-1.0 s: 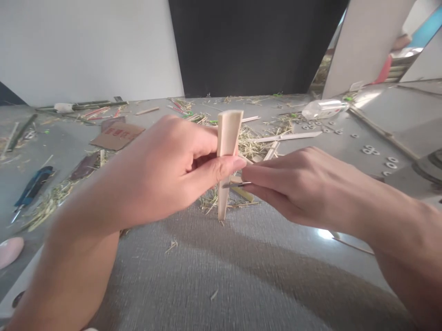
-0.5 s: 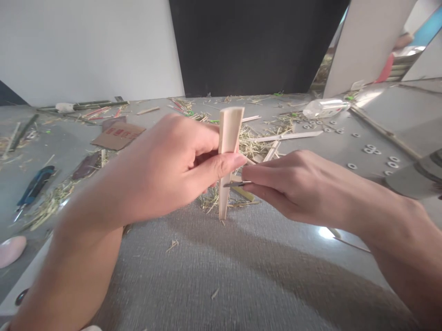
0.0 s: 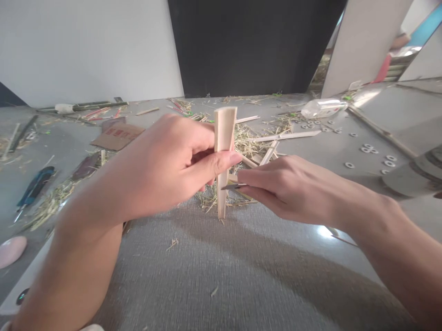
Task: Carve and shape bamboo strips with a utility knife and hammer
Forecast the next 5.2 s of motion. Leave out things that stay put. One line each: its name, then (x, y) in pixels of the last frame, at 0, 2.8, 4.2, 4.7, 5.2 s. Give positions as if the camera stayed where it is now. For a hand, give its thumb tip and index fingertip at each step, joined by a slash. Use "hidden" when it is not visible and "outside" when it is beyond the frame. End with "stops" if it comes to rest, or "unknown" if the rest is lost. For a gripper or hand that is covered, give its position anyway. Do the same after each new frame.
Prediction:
pale split bamboo strip: (223, 170) (219, 158) hidden (215, 157) (213, 156)
teal and black utility knife: (254, 188) (243, 191) (237, 204) (240, 198) (239, 198)
left hand: (235, 154)/(204, 184) (227, 145)/(203, 172) unknown
right hand: (245, 190)/(264, 197) (235, 191)/(243, 198) (238, 200)/(242, 208) stops

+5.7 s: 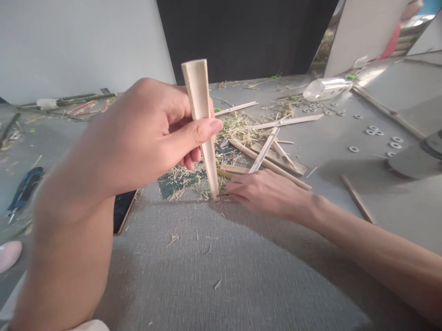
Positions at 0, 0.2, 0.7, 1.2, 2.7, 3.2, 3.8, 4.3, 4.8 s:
pale split bamboo strip: (206, 143) (204, 141) hidden hidden hidden (198, 136) (130, 90) (176, 129) (202, 198)
teal and black utility knife: (238, 194) (238, 195) (236, 192) (236, 192) (236, 194) (237, 196) (277, 154) (252, 192) (242, 180)
right hand: (238, 192)/(239, 200) (238, 192)/(238, 199) (235, 190)/(240, 199) (235, 190)/(240, 199) (240, 192)/(236, 199) (234, 195)/(232, 202) (247, 166)/(259, 165) (230, 214)/(238, 214) (234, 187)/(233, 186)

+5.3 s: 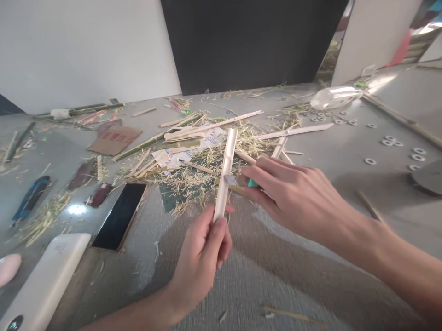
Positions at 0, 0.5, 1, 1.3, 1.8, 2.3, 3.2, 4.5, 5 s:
pale split bamboo strip: (220, 210) (218, 208) (217, 208) (216, 209) (216, 212) (222, 220) (225, 225) (229, 225) (209, 235)
teal and black utility knife: (257, 185) (251, 199) (252, 197) (253, 195) (253, 195) (264, 178) (266, 183) (406, 70) (261, 183)
left hand: (223, 215)/(233, 216) (220, 219)/(229, 222) (220, 222)/(230, 224) (218, 223)/(226, 222) (220, 222)/(227, 225) (226, 230)/(237, 234) (227, 232)/(238, 237) (232, 241)/(245, 245) (216, 217)/(224, 218)
right hand: (247, 186)/(250, 185) (244, 201)/(243, 194) (246, 199)/(245, 191) (247, 195)/(246, 187) (245, 197)/(245, 191) (254, 182)/(253, 174) (256, 186)/(252, 180) (372, 64)/(357, 70) (252, 189)/(249, 185)

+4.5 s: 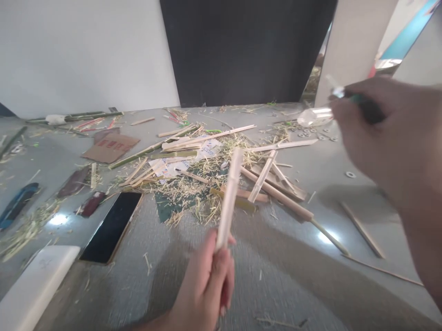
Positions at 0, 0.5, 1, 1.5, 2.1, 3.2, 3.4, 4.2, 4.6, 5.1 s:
pale split bamboo strip: (224, 234) (205, 244) (203, 256) (204, 258) (222, 274) (207, 258) (207, 256) (217, 266) (163, 242) (158, 199)
teal and black utility knife: (363, 104) (253, 193) (242, 214) (243, 212) (269, 170) (246, 204) (245, 201) (272, 174) (288, 172) (250, 211)
left hand: (227, 250)/(239, 254) (212, 226)/(219, 227) (210, 228)/(215, 236) (211, 232)/(220, 237) (227, 253)/(240, 264) (213, 233)/(223, 245) (214, 231)/(223, 240) (225, 245)/(238, 260) (204, 221)/(244, 225) (172, 192)/(175, 206)
right hand: (337, 98)/(328, 100) (245, 199)/(242, 195) (232, 219)/(228, 208) (235, 214)/(231, 205) (257, 170)/(254, 163) (239, 205)/(238, 198) (239, 201)/(235, 193) (240, 182)/(248, 187) (256, 177)/(257, 180) (235, 220)/(241, 215)

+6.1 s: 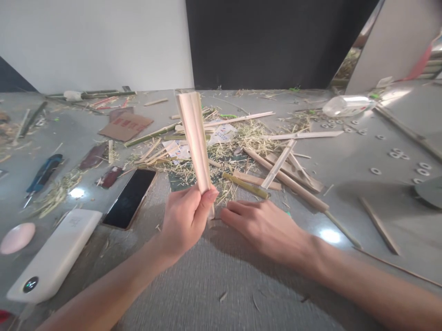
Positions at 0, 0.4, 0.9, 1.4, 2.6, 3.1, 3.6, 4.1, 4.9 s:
pale split bamboo strip: (200, 170) (199, 170) (200, 174) (197, 171) (205, 170) (195, 156) (220, 164) (226, 168) (252, 192)
teal and black utility knife: (249, 218) (253, 219) (255, 221) (254, 223) (255, 205) (265, 190) (269, 187) (275, 187) (288, 163)
left hand: (213, 190)/(210, 209) (213, 190)/(213, 206) (214, 195)/(216, 207) (213, 193)/(211, 209) (212, 175)/(214, 185) (227, 192)/(225, 201) (229, 201)/(227, 214) (232, 205)/(231, 220) (256, 234)/(252, 244)
right hand: (235, 221)/(233, 228) (238, 221)/(232, 227) (239, 224)/(230, 227) (237, 225)/(230, 230) (230, 207)/(237, 221) (241, 184)/(258, 199) (244, 197)/(247, 201) (248, 198)/(249, 200) (277, 159)/(272, 163)

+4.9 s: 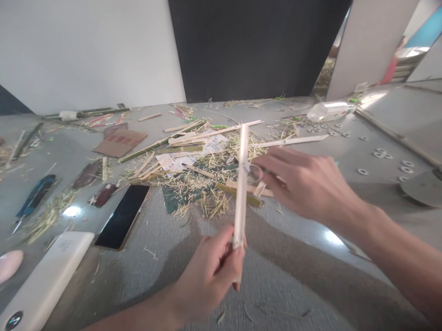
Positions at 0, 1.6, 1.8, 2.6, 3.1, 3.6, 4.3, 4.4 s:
pale split bamboo strip: (241, 202) (256, 210) (261, 213) (178, 195) (185, 198) (186, 197) (198, 197) (200, 199)
teal and black utility knife: (273, 173) (322, 135) (327, 149) (269, 189) (263, 210) (262, 205) (260, 219) (264, 215)
left hand: (246, 247)/(245, 257) (252, 266)/(251, 268) (251, 266)/(251, 270) (193, 193)/(199, 193) (201, 199)/(204, 205) (202, 199)/(204, 205) (226, 220)/(220, 200) (226, 222)/(220, 201)
right hand: (261, 170)/(259, 173) (305, 127)/(299, 143) (295, 132)/(289, 141) (248, 200)/(256, 211) (242, 221)/(250, 233) (246, 216)/(244, 229) (243, 226)/(249, 242) (240, 223)/(248, 237)

